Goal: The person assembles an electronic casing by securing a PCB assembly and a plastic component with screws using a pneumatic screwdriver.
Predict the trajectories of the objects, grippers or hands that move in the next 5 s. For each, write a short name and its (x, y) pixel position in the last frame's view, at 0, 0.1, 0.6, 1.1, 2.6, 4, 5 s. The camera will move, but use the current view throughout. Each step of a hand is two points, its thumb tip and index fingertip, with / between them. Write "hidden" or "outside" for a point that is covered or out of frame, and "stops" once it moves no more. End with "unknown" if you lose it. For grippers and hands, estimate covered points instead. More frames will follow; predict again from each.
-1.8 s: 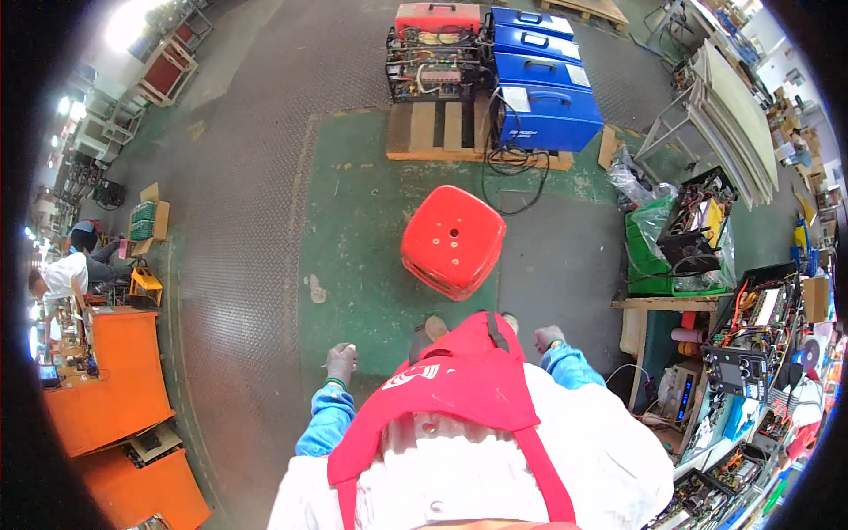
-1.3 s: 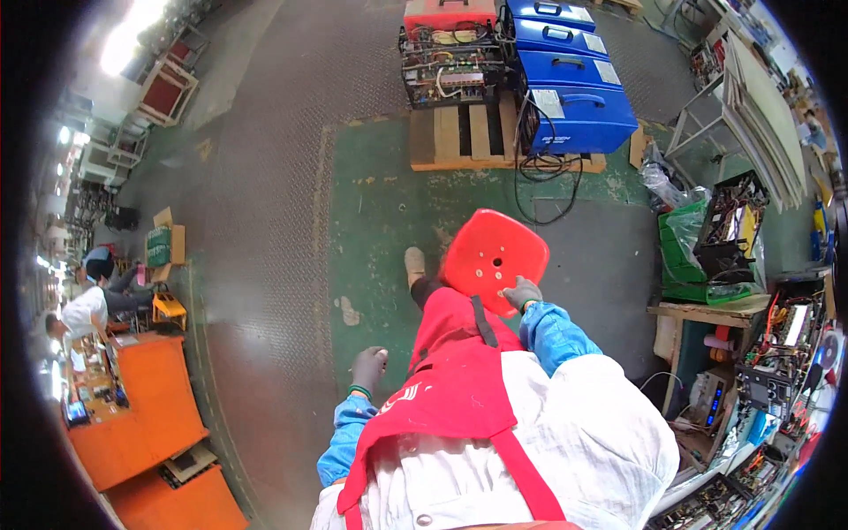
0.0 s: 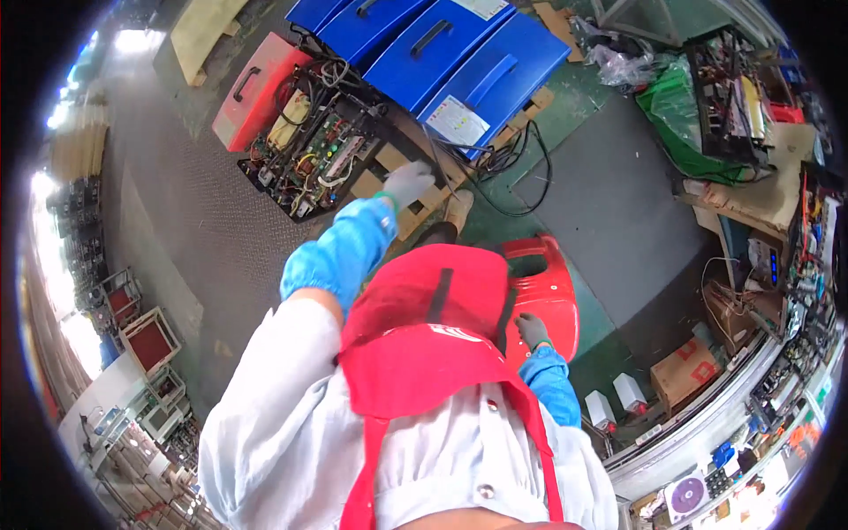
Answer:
red plastic stool: (543, 302) (551, 305) (511, 267) (524, 280) stops
black power cable: (506, 163) (506, 163) (509, 162) (489, 174) (477, 236) (404, 184) (461, 109)
left hand: (424, 191)/(419, 184) (446, 163)/(441, 161) (428, 162)/(428, 166) (355, 237)/(345, 239) (440, 217)/(449, 217) (413, 141)/(398, 139) (503, 81)/(491, 80)
right hand: (518, 326)/(520, 323) (524, 319)/(523, 316) (586, 311)/(584, 303) (553, 179)/(554, 163) (468, 226)/(457, 202) (538, 99)/(538, 98) (555, 69)/(562, 63)

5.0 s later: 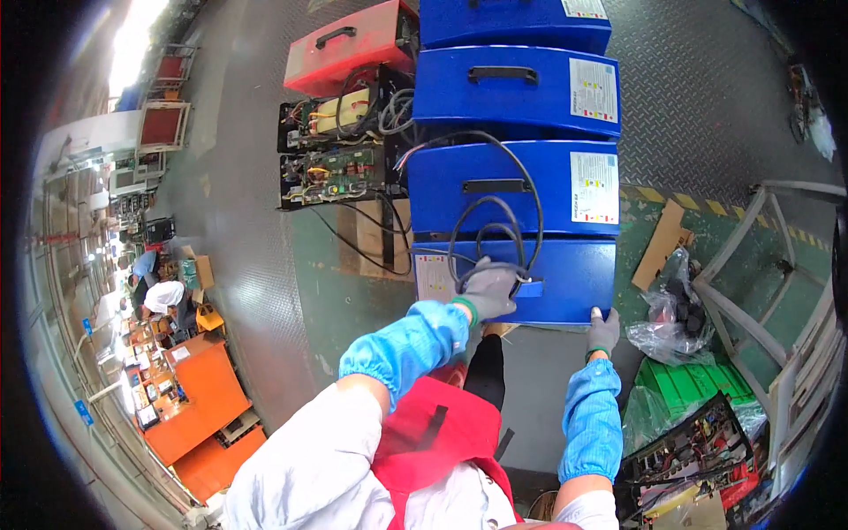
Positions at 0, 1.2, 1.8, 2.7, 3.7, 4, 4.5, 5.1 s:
blue welding machine: (523, 281) (463, 333) (463, 497) outside outside outside outside outside
black power cable: (493, 238) (423, 245) (497, 481) outside outside outside outside outside
left hand: (513, 299)/(510, 280) (413, 350)/(419, 342) outside/(430, 525) outside outside outside outside outside
right hand: (592, 308)/(608, 305) (500, 403)/(505, 400) outside/(435, 528) outside outside outside outside outside

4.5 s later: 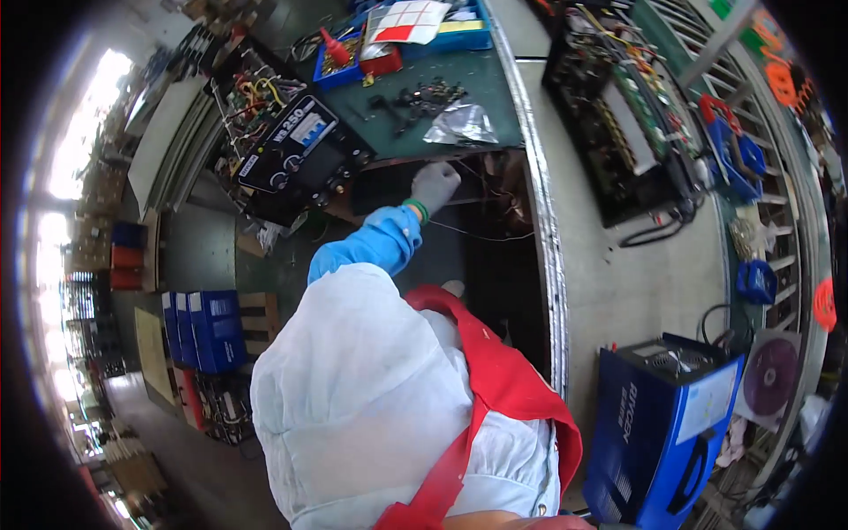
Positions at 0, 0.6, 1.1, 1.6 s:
left hand: (458, 178)/(453, 176) (426, 109)/(423, 106) (454, 114)/(447, 113) (435, 90)/(432, 91)
right hand: outside (678, 490)/(677, 499) (674, 496)/(673, 503) (668, 479)/(673, 486)

